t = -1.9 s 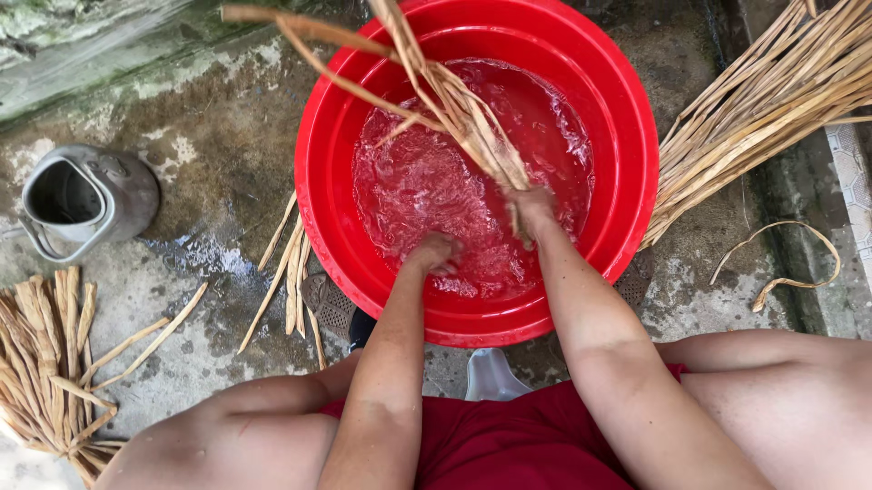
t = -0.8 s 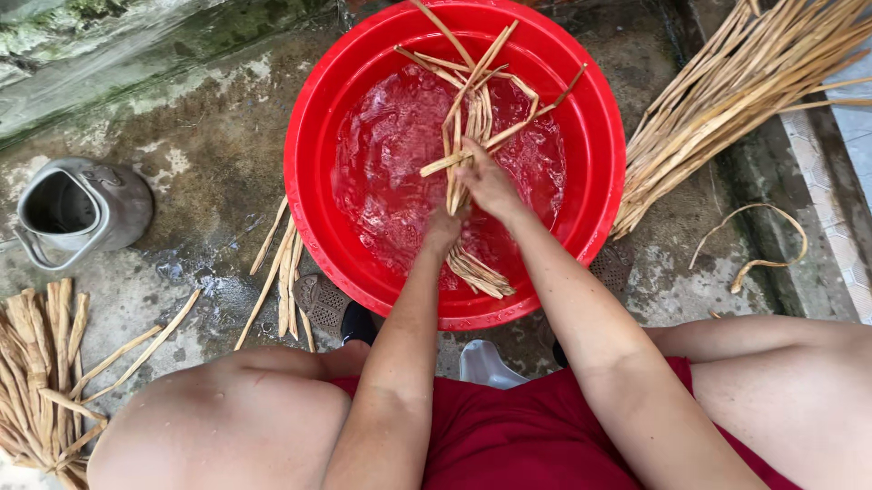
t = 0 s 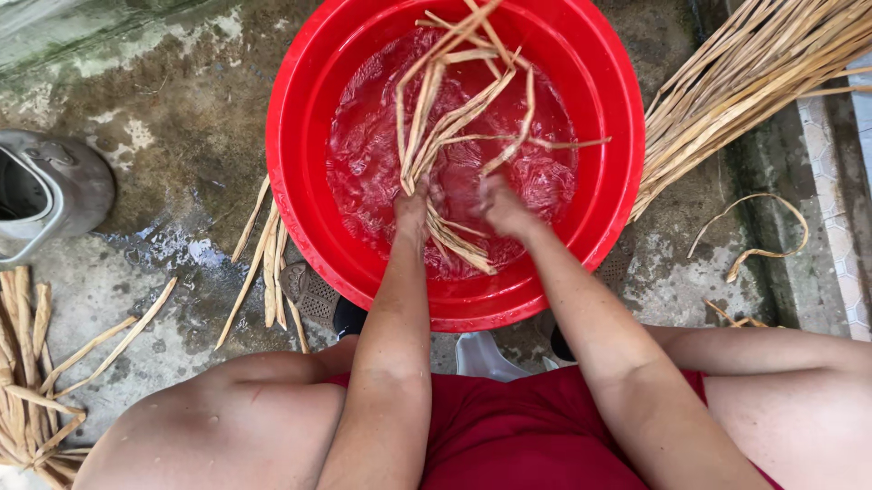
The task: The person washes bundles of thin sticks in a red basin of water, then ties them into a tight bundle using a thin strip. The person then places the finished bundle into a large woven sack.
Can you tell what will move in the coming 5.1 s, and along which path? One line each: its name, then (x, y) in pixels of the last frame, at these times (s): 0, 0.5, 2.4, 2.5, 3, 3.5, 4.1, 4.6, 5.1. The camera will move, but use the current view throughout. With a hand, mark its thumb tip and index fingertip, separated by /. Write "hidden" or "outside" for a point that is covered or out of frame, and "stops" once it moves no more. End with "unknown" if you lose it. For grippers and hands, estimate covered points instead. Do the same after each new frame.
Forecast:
small bunch of tan sticks: (425, 143) (443, 131) outside outside hidden hidden hidden hidden hidden
small bunch of tan sticks: (270, 252) (270, 252) (270, 252) (270, 252) (270, 252) (270, 252) (275, 182) (277, 185) (136, 142)
left hand: (424, 171)/(419, 180) (449, 152)/(450, 169) (483, 93)/(494, 92) (474, 106)/(483, 104) (426, 127)/(432, 116) (146, 101)/(144, 101) (306, 223)/(246, 209) (289, 227)/(265, 224) (180, 130)/(158, 131)
right hand: (489, 213)/(476, 193) (448, 213)/(469, 173) outside outside (682, 154)/(750, 145) (718, 88)/(782, 64) (480, 191)/(490, 169) (460, 227)/(459, 214) (464, 215)/(463, 196)

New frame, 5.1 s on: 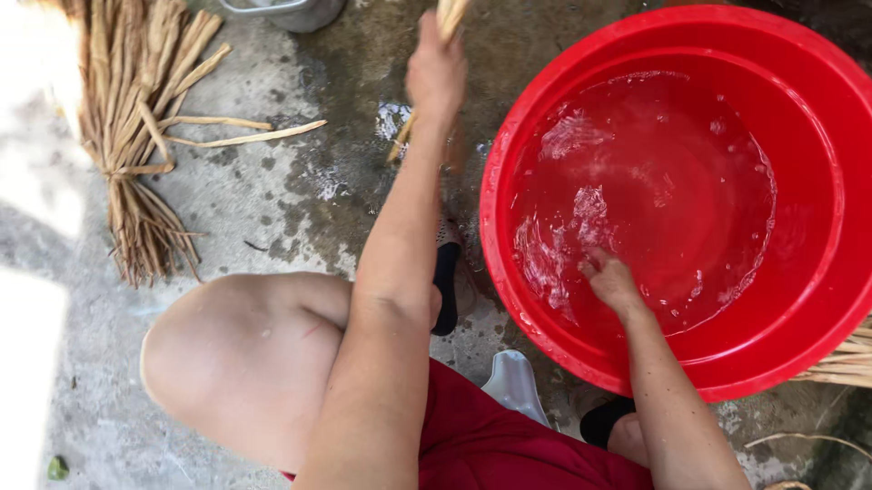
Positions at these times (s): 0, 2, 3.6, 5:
small bunch of tan sticks: (447, 20) (649, 206) (631, 162) (694, 169)
single long tan stick: (248, 137) (232, 155) (505, 14) hidden
left hand: (455, 28)/(437, 16) (329, 164)/(317, 159) (563, 15)/outside (574, 211)/(573, 213)
right hand: (581, 263)/(589, 247) (602, 270)/(600, 258) (678, 272)/(662, 265) (604, 229)/(599, 228)

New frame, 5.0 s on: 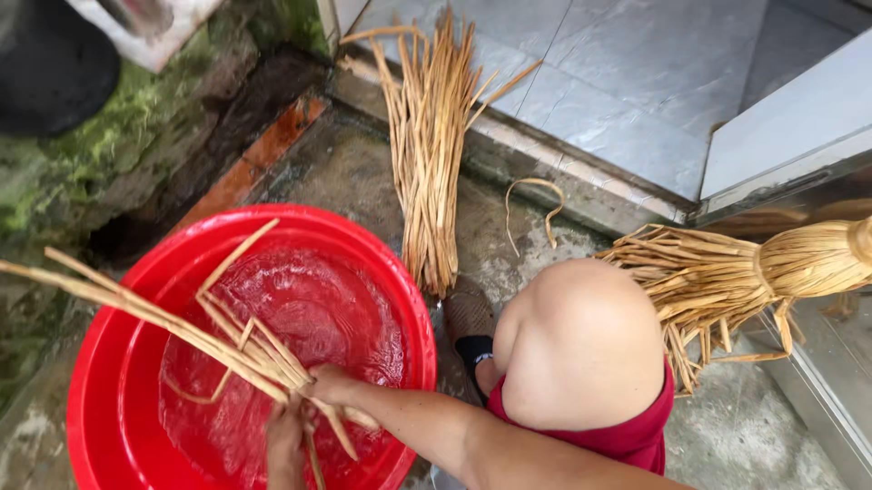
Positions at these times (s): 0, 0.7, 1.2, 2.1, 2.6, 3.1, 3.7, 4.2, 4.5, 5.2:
small bunch of tan sticks: (225, 347) (229, 323) (234, 316) (256, 331) (262, 329) (278, 348) (291, 346) (280, 354) (282, 348) (361, 341)
left hand: (293, 391)/(298, 388) (293, 381)/(303, 374) (300, 402)/(309, 392) (292, 381)/(312, 368) (291, 375)/(319, 359) (313, 379)/(315, 375) (339, 374)/(331, 377) (340, 381)/(346, 390) (326, 372)/(342, 378) (385, 439)/(377, 462)
right hand: (297, 384)/(303, 379) (315, 345)/(313, 343) (342, 352)/(340, 344) (309, 395)/(303, 373) (302, 382)/(295, 373) (324, 291)/(319, 261) (328, 351)/(335, 358) (355, 371)/(362, 377) (343, 407)/(344, 403) (343, 296)/(334, 294)

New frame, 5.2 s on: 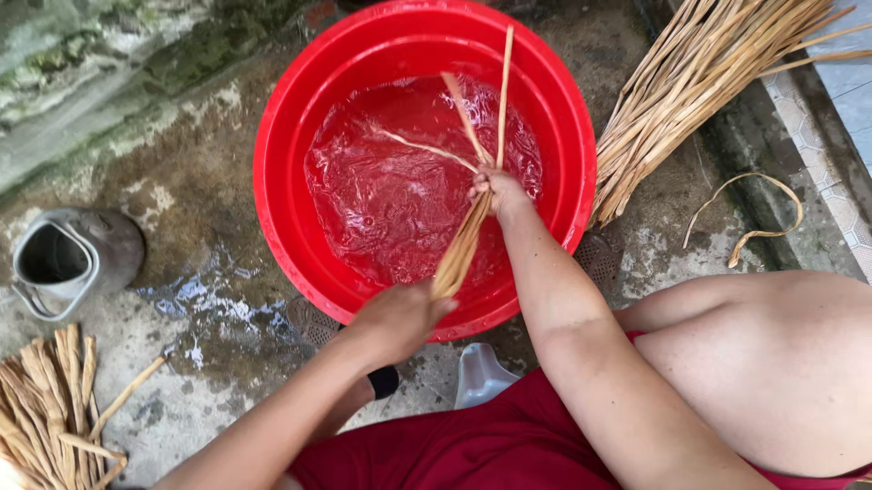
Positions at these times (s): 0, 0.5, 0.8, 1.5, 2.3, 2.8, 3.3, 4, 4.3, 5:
red plastic basin: (425, 170) (425, 170) (425, 170) (425, 170) (425, 170) (425, 170) (425, 170) (427, 177) (430, 169) (339, 172)
small bunch of tan sticks: (477, 211) (394, 173) (437, 213) (402, 165) (478, 188) (460, 103) (725, 91) hidden hidden hidden
left hand: (454, 298)/(432, 310) (371, 260)/(370, 270) (413, 287)/(403, 293) (401, 261)/(393, 247) (490, 255)/(482, 270) (397, 224)/(410, 193) (650, 192)/(630, 140) (299, 234)/(237, 219) (300, 237)/(253, 222) (212, 170)/(175, 141)
right hand: (482, 164)/(475, 158) (370, 210)/(376, 204) (440, 175)/(434, 176) (427, 217)/(430, 208) (473, 144)/(462, 132) unknown

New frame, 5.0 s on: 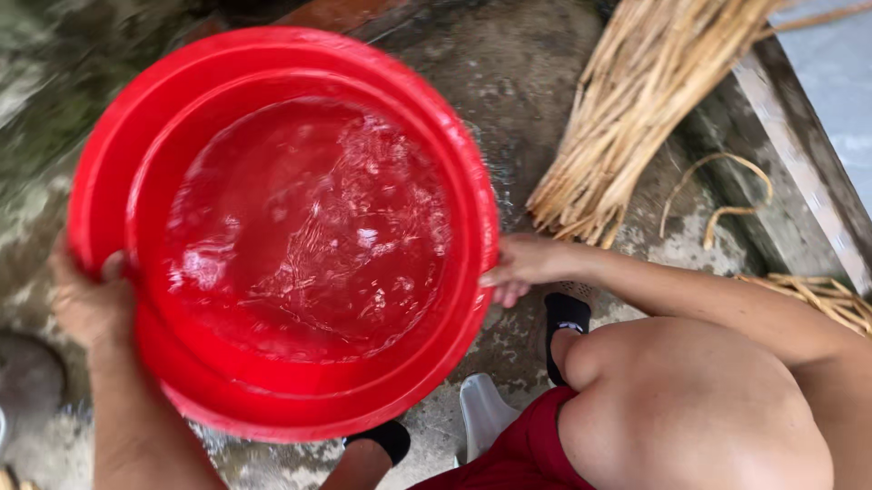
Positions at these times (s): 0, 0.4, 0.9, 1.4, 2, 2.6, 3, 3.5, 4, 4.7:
red plastic basin: (283, 234) (226, 241) (271, 220) stops
large bundle of tan sticks: (647, 95) (647, 95) (647, 95) (696, 76) (658, 83) (667, 83) (661, 86) (661, 76) (683, 72) (672, 72)
thin curled tan strip: (749, 165) (749, 165) (749, 165) (749, 165) (749, 165) (743, 171) (790, 175) (660, 194) (637, 198) (586, 184)
left hand: (121, 258)/(59, 237) (85, 247)/(29, 249) (590, 207)/(551, 134) (590, 188)/(525, 126) (561, 200)/(520, 132) (561, 202)/(526, 134) (552, 199)/(526, 138) (546, 180)/(532, 148) (566, 189)/(545, 148) (549, 202)/(523, 120)
right hand: (481, 279)/(478, 273) (523, 235)/(508, 231) (596, 223)/(596, 222) (565, 189)/(554, 173) (557, 197)/(548, 180) (737, 194)/(755, 186) (754, 209)/(768, 208) (569, 206)/(564, 200) (535, 181)/(528, 179) (570, 198)/(552, 188)

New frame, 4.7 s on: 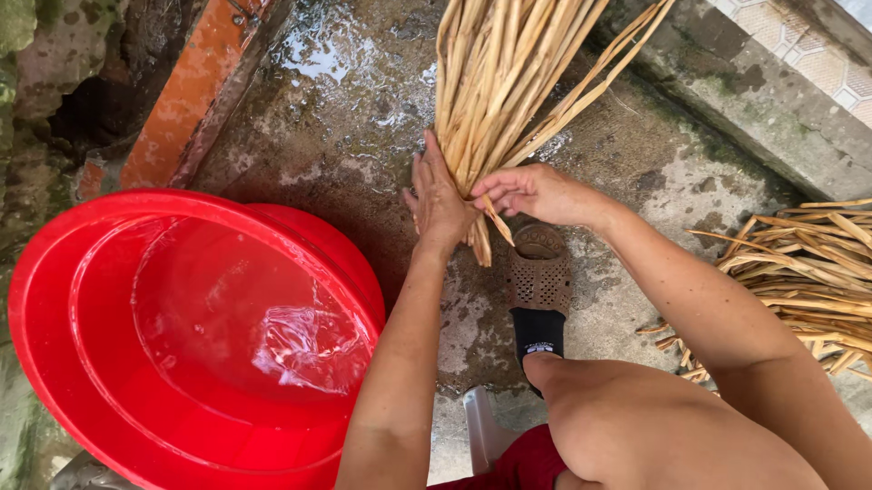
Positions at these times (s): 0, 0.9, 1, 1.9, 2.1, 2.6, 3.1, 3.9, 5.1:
large bundle of tan sticks: (501, 82) (489, 86) (481, 92) (478, 93) (476, 93) (476, 82) (469, 160) outside (269, 446)
thin curled tan strip: (488, 207) (433, 163) (435, 177) (423, 174) (426, 172) (413, 165) (300, 262) outside (147, 463)
left hand: (488, 202)/(420, 129) (421, 172)/(415, 157) (423, 171)/(425, 161) (406, 227)/(429, 206) (412, 233)/(421, 227) (460, 184)/(391, 155) (365, 229)/(268, 213) outside (138, 410)/(107, 409)
right hand: (499, 201)/(477, 196) (461, 187)/(454, 179) (455, 190)/(447, 186) (441, 188)/(431, 182) (444, 183)/(435, 176) (427, 172)/(424, 169) (325, 231)/(319, 229) outside (127, 401)/(192, 387)

